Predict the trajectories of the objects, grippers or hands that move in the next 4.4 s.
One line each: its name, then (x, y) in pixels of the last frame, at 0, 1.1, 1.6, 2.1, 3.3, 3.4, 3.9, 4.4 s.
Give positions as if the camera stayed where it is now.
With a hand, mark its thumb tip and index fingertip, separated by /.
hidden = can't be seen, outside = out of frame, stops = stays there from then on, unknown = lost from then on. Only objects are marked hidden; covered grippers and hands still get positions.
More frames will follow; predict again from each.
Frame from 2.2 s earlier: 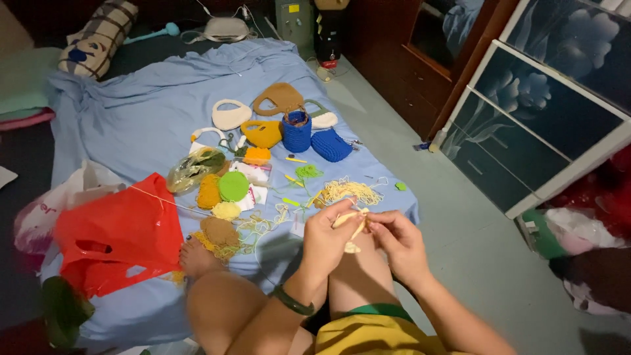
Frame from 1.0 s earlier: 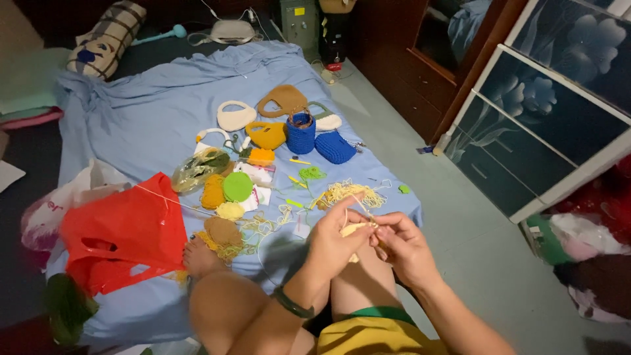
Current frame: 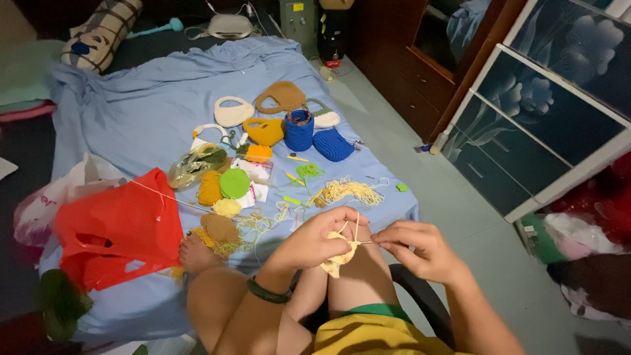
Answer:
pale yellow crochet piece: (339, 252) (354, 250) (365, 262) (362, 233) (348, 233) (346, 231) (355, 225) (349, 229)
thin metal crochet hook: (368, 242) (375, 236) (384, 244) (378, 222) (365, 230) (363, 227) (370, 219) (365, 221)
left hand: (347, 246)/(365, 223) (357, 228)/(364, 200) (362, 244)/(353, 248) (374, 238)/(371, 218) (352, 235)/(360, 224) (354, 233)/(360, 222) (365, 218)/(359, 196) (355, 226)/(359, 214)
right hand: (385, 237)/(373, 241) (368, 244)/(367, 245) (379, 253)/(379, 255) (380, 232)/(375, 223) (395, 240)/(368, 233) (393, 239)/(366, 229) (378, 226)/(371, 212) (387, 229)/(365, 217)

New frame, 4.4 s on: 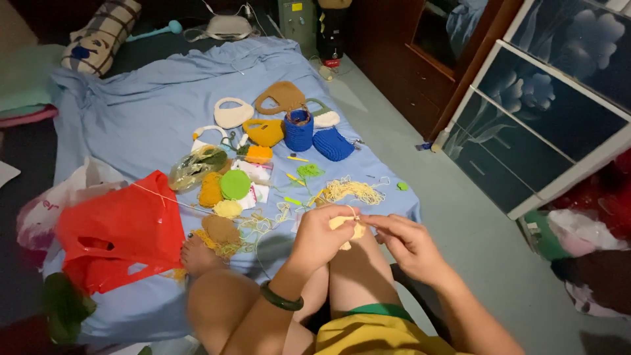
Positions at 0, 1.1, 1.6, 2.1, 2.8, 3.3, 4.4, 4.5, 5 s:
pale yellow crochet piece: (348, 230) (344, 248) (339, 257) (346, 255) (347, 243) (348, 226) (350, 234) (352, 231) (350, 235)
thin metal crochet hook: (364, 221) (366, 233) (365, 243) (365, 238) (363, 237) (361, 221) (359, 226) (363, 222) (368, 227)
left hand: (354, 226)/(358, 214) (353, 244)/(362, 211) (345, 251)/(367, 231) (353, 250)/(370, 230) (354, 242)/(360, 227) (356, 225)/(361, 214) (351, 232)/(358, 219) (357, 227)/(363, 215) (353, 238)/(361, 217)
right hand: (385, 229)/(363, 218) (384, 232)/(370, 235) (387, 239)/(375, 243) (377, 243)/(357, 234) (389, 239)/(364, 235) (384, 235)/(361, 222) (380, 234)/(359, 222) (380, 231)/(362, 218) (376, 233)/(366, 226)

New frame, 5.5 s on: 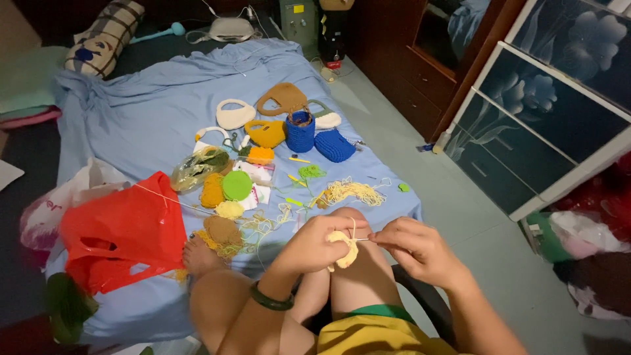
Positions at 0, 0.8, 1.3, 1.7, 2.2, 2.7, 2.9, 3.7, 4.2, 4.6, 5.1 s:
pale yellow crochet piece: (343, 249) (351, 248) (350, 240) (347, 232) (364, 224) (345, 224) (344, 224) (352, 232) (345, 247) (346, 250) (356, 246)
thin metal crochet hook: (364, 240) (365, 236) (365, 233) (362, 228) (372, 223) (358, 219) (358, 220) (368, 223) (366, 234) (372, 241) (374, 232)
left hand: (345, 246)/(366, 223) (358, 247)/(364, 232) (357, 238)/(362, 224) (345, 233)/(360, 227) (364, 222)/(370, 204) (349, 221)/(353, 199) (342, 221)/(352, 198) (355, 232)/(361, 205) (347, 242)/(366, 215) (347, 246)/(369, 223) (360, 244)/(371, 222)
right hand: (388, 238)/(370, 239) (376, 241)/(357, 233) (388, 237)/(365, 229) (388, 239)/(363, 228) (379, 231)/(367, 220) (384, 229)/(362, 217) (380, 236)/(360, 222) (377, 231)/(366, 222) (389, 234)/(372, 235) (390, 240)/(376, 240) (381, 238)/(366, 228)

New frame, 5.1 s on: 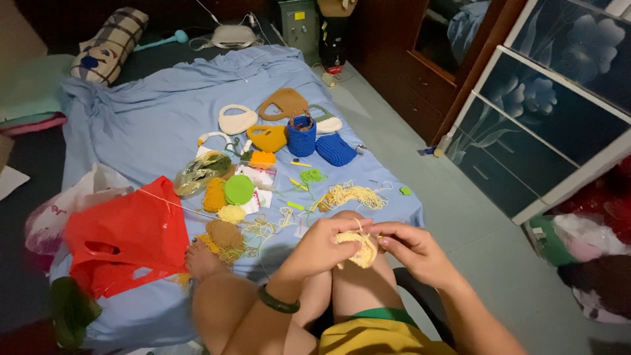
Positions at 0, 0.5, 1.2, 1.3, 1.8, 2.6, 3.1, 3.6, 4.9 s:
pale yellow crochet piece: (357, 248) (351, 241) (364, 223) (357, 226) (350, 236) (350, 242) (347, 254) (355, 250) (354, 230)
thin metal crochet hook: (375, 235) (362, 234) (369, 223) (368, 226) (363, 231) (369, 231) (369, 242) (367, 238) (359, 223)
left hand: (360, 247)/(372, 225) (349, 239)/(362, 236) (360, 228)/(366, 225) (357, 228)/(361, 212) (343, 232)/(356, 226) (349, 241)/(355, 216) (345, 248)/(361, 227) (353, 248)/(359, 230) (354, 231)/(355, 207)

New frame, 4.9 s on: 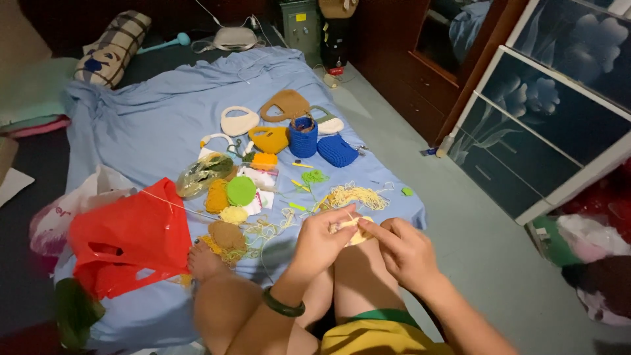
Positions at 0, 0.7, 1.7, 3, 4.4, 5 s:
pale yellow crochet piece: (356, 230) (366, 232) (348, 256) (362, 216) (355, 234) (346, 256)
thin metal crochet hook: (361, 223) (370, 226) (371, 245) (364, 222) (369, 224) (365, 241)
left hand: (356, 231)/(356, 207) (360, 231)/(369, 207) (344, 252)/(363, 230) (351, 224)/(359, 201) (362, 231)/(368, 216) (347, 249)/(362, 229)
right hand: (388, 233)/(367, 226) (379, 232)/(365, 220) (389, 240)/(373, 239) (374, 235)/(360, 221) (379, 233)/(370, 221) (385, 240)/(373, 240)

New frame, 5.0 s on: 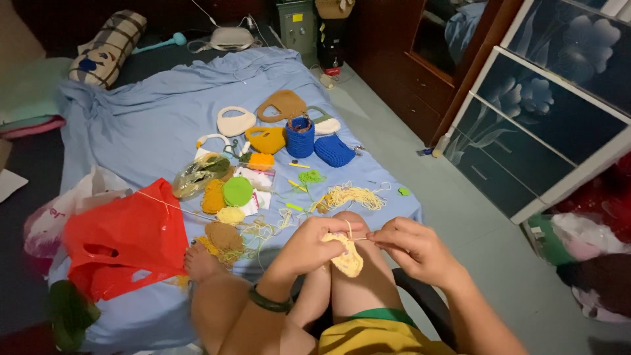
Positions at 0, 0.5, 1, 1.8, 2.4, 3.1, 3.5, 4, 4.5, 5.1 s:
pale yellow crochet piece: (344, 254) (350, 255) (353, 247) (355, 227) (352, 240) (354, 244) (348, 259) (350, 258) (350, 258) (356, 256)
thin metal crochet hook: (363, 240) (369, 238) (361, 238) (365, 225) (359, 228) (370, 231) (364, 241) (362, 239) (364, 241) (373, 239)
left hand: (345, 248)/(360, 228) (348, 250)/(365, 232) (344, 239)/(353, 238) (360, 230)/(360, 217) (349, 236)/(356, 223) (346, 243)/(356, 219) (339, 247)/(355, 240) (344, 247)/(366, 234) (344, 247)/(361, 234) (349, 250)/(367, 234)
right hand: (383, 239)/(371, 238) (379, 241)/(363, 233) (385, 243)/(358, 236) (369, 232)/(363, 222) (372, 234)/(353, 221) (380, 232)/(369, 229) (388, 238)/(372, 241) (385, 239)/(370, 241) (385, 239)/(371, 239) (384, 241)/(370, 235)

